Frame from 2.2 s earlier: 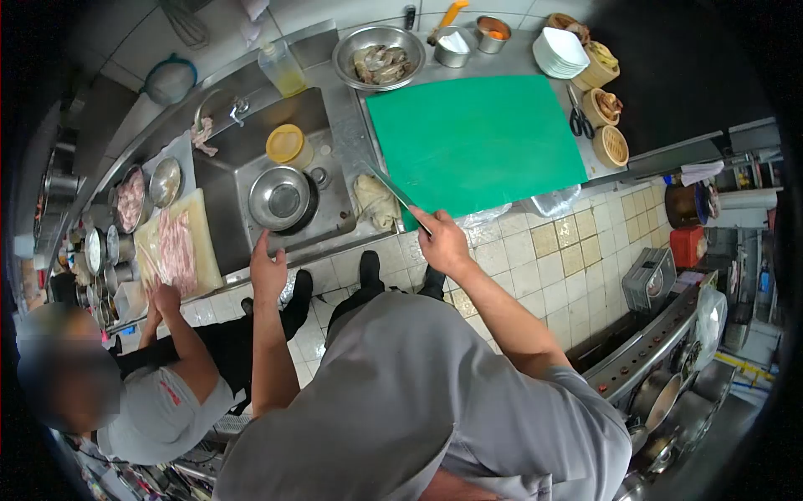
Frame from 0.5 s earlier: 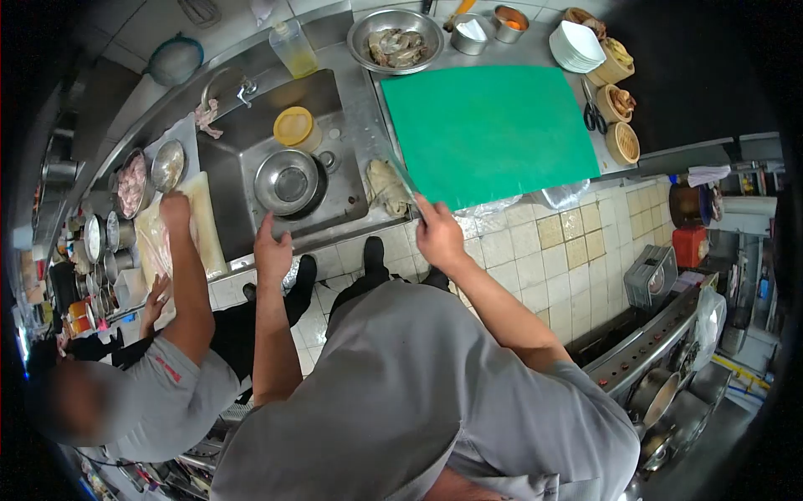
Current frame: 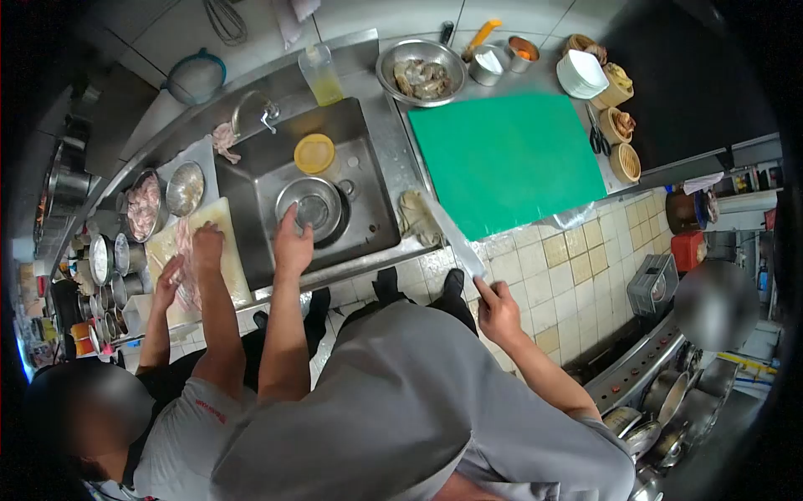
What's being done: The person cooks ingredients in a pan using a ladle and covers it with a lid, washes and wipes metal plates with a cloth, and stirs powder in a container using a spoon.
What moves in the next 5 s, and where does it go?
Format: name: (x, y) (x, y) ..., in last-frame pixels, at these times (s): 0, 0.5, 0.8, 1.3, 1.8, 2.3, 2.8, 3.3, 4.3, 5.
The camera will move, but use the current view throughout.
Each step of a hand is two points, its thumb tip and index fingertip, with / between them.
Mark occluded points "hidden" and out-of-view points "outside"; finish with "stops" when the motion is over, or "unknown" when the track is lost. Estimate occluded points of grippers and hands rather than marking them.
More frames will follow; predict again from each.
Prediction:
kitchen knife with black handle: (460, 248) (392, 136) (403, 154) stops
left hand: (306, 222)/(293, 201) (339, 234)/(327, 209) (347, 191)/(343, 181) (508, 319)/(491, 319) (494, 375)/(502, 364) (546, 482)/(548, 480) outside outside outside outside
right hand: (481, 295)/(473, 272) (400, 163)/(400, 155) (450, 225)/(449, 215) (488, 440)/(484, 440) (434, 496)/(428, 492) outside outside outside outside outside

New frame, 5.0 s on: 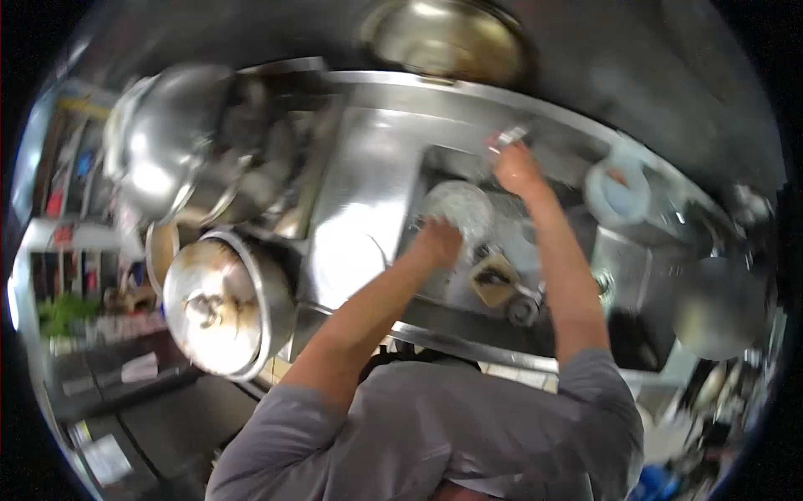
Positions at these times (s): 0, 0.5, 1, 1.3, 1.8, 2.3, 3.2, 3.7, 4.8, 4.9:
small white cloth: (122, 125) (122, 125) (70, 168) (203, 444) outside outside (252, 485) outside (55, 162) (117, 85)
left hand: (460, 252)/(456, 233) (189, 123)/(193, 110) (63, 192)/(66, 187) (207, 463)/(201, 452) outside outside (254, 491)/(249, 488) outside (64, 165)/(57, 153) (120, 95)/(110, 79)
right hand: (501, 149)/(502, 144) (502, 142)/(505, 134) (484, 241)/(489, 221) (384, 342)/(382, 332) (311, 434)/(307, 427) (280, 424)/(279, 416) (273, 439)/(275, 434) (286, 429)/(292, 425) (412, 438)/(417, 440) (401, 443)/(407, 440)

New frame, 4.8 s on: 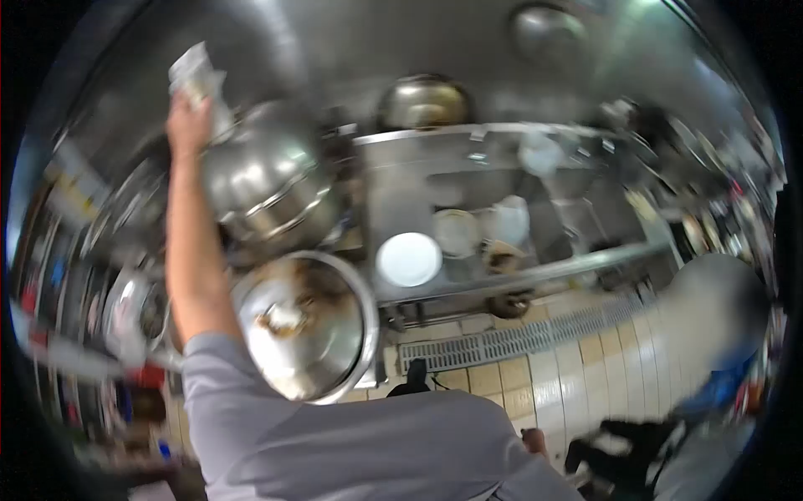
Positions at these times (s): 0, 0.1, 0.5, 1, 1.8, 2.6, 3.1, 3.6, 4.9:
small white cloth: (201, 88) (237, 90) (238, 118) (233, 127) stops
pale pink towel: hidden hidden hidden hidden hidden (119, 325) (119, 325) (119, 325) (83, 311)
left hand: (204, 100)/(189, 92) (235, 100)/(224, 85) (247, 98)/(241, 95) (354, 318)/(374, 310) (390, 486)/(387, 478) outside (226, 474)/(234, 476) (148, 481)/(150, 476) (127, 393)/(134, 395)
right hand: (516, 432)/(521, 434) (510, 440)/(512, 437) (511, 429)/(516, 433) (519, 442)/(520, 438) (453, 450)/(459, 449) (343, 450)/(348, 441) (265, 426)/(271, 421) (220, 442)/(227, 441) (75, 310)/(75, 301)

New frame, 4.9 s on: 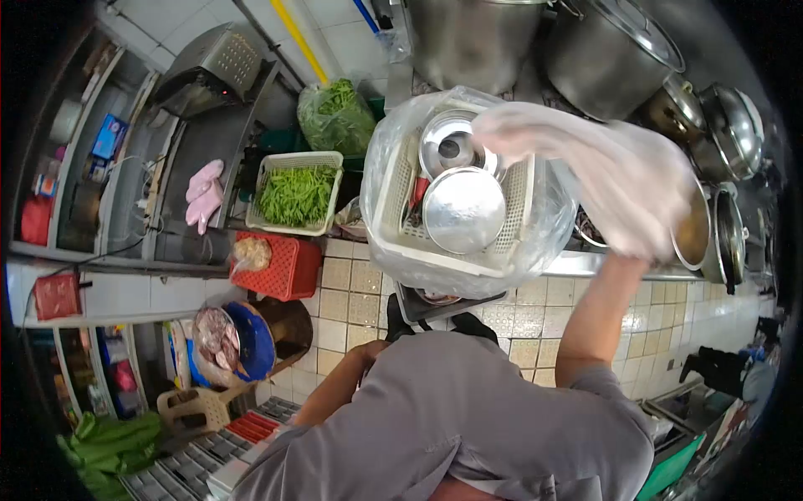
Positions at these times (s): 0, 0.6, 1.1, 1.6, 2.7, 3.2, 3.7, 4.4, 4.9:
pale pink towel: (602, 169) (452, 457) (489, 383) (463, 335) (497, 262) (539, 271) (490, 298) (488, 436) (554, 452)
metal ring stand: (457, 143) (434, 147) (479, 163) (470, 161) (444, 154) (391, 129) hidden hidden hidden
round metal plate: (464, 209) (464, 209) (464, 209) (464, 209) (462, 216) (493, 206) (416, 255) (466, 375) (578, 428)
left hand: (395, 356)/(400, 350) (426, 139)/(420, 139) (436, 146)/(429, 140) (440, 143)/(442, 134) (446, 139)/(446, 131) (353, 110)/(367, 109) (346, 220)/(380, 219) (403, 361)/(424, 346) (589, 441)/(602, 422)
right hand: (628, 162)/(641, 133) (386, 491)/(412, 446) (481, 378)/(485, 366) (455, 295)/(464, 277) (473, 201)/(479, 197) (555, 246)/(552, 233) (472, 312)/(457, 297) (507, 418)/(505, 419) (584, 447)/(583, 446)

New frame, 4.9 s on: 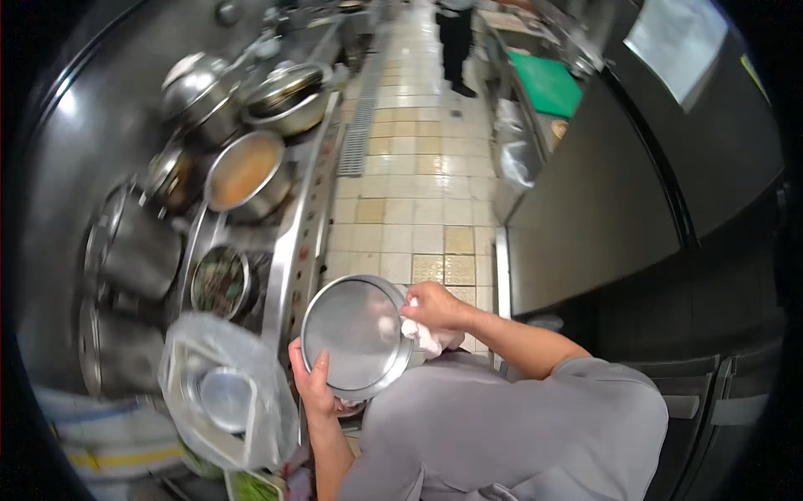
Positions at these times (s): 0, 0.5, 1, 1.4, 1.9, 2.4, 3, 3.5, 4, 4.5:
pale pink towel: (429, 333) (480, 206) (521, 138) (530, 101) (499, 69) (488, 52) (499, 52) (507, 49) (507, 58) (516, 72)
metal ring stand: hidden hidden (489, 47) (537, 69) (536, 56) (536, 56) (536, 56) hidden hidden hidden
round metal plate: (358, 336) (429, 181) (505, 127) (532, 103) (526, 80) (518, 72) (520, 68) (536, 66) stops
round metal plate: hidden hidden hidden hidden hidden hidden (514, 54) (522, 39) (555, 92) (555, 92)
left hand: (324, 352)/(310, 334) (427, 140)/(418, 132) (489, 44)/(487, 38) (523, 56)/(521, 60) (520, 53)/(523, 52) (518, 31)/(532, 32) (514, 37)/(519, 42) (513, 23)/(519, 27) (537, 60)/(543, 60) (450, 82)/(449, 91)
right hand: (404, 308)/(412, 303) (467, 179)/(474, 184) (525, 123)/(524, 122) (540, 94)/(546, 100) (514, 70)/(522, 78) (504, 54)/(510, 62) (515, 54)/(514, 56) (523, 47)/(520, 54) (516, 60)/(514, 62) (529, 74)/(530, 76)

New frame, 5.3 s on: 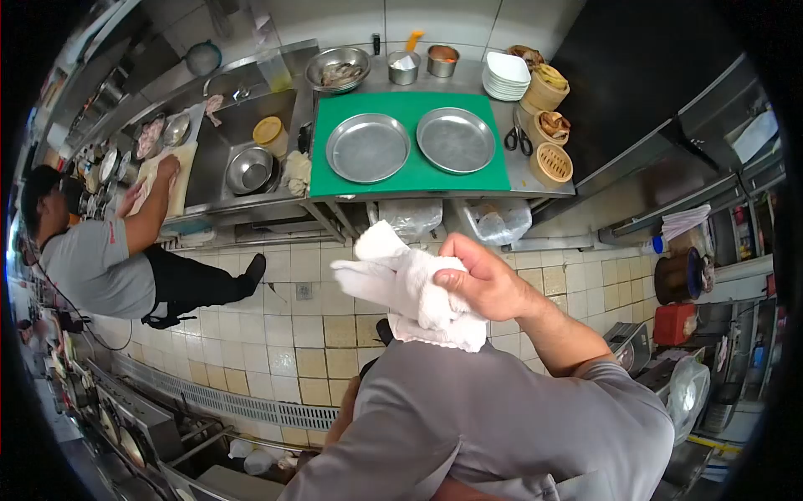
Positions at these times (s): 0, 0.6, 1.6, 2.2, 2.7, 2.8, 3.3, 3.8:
pale pink towel: (417, 288) (351, 336) (381, 224) (321, 248) (314, 271) (326, 273) (488, 281) (499, 272)
round metal plate: (368, 148) (368, 148) (368, 148) (367, 148) (319, 212) (317, 208) (455, 202) (504, 211)
left hand: (368, 367)/(369, 369) (379, 340)/(380, 338) (292, 224)/(278, 221) (312, 231)/(298, 232) (276, 221)/(268, 204) (286, 223)/(287, 195) (445, 232)/(430, 198) (506, 198)/(503, 177)
right hand: (436, 273)/(443, 268) (371, 322)/(320, 280) (462, 204)/(444, 198) (384, 164)/(379, 180) (392, 217)/(397, 225) (418, 203)/(406, 215) (538, 219)/(539, 194) (529, 220)/(529, 209)

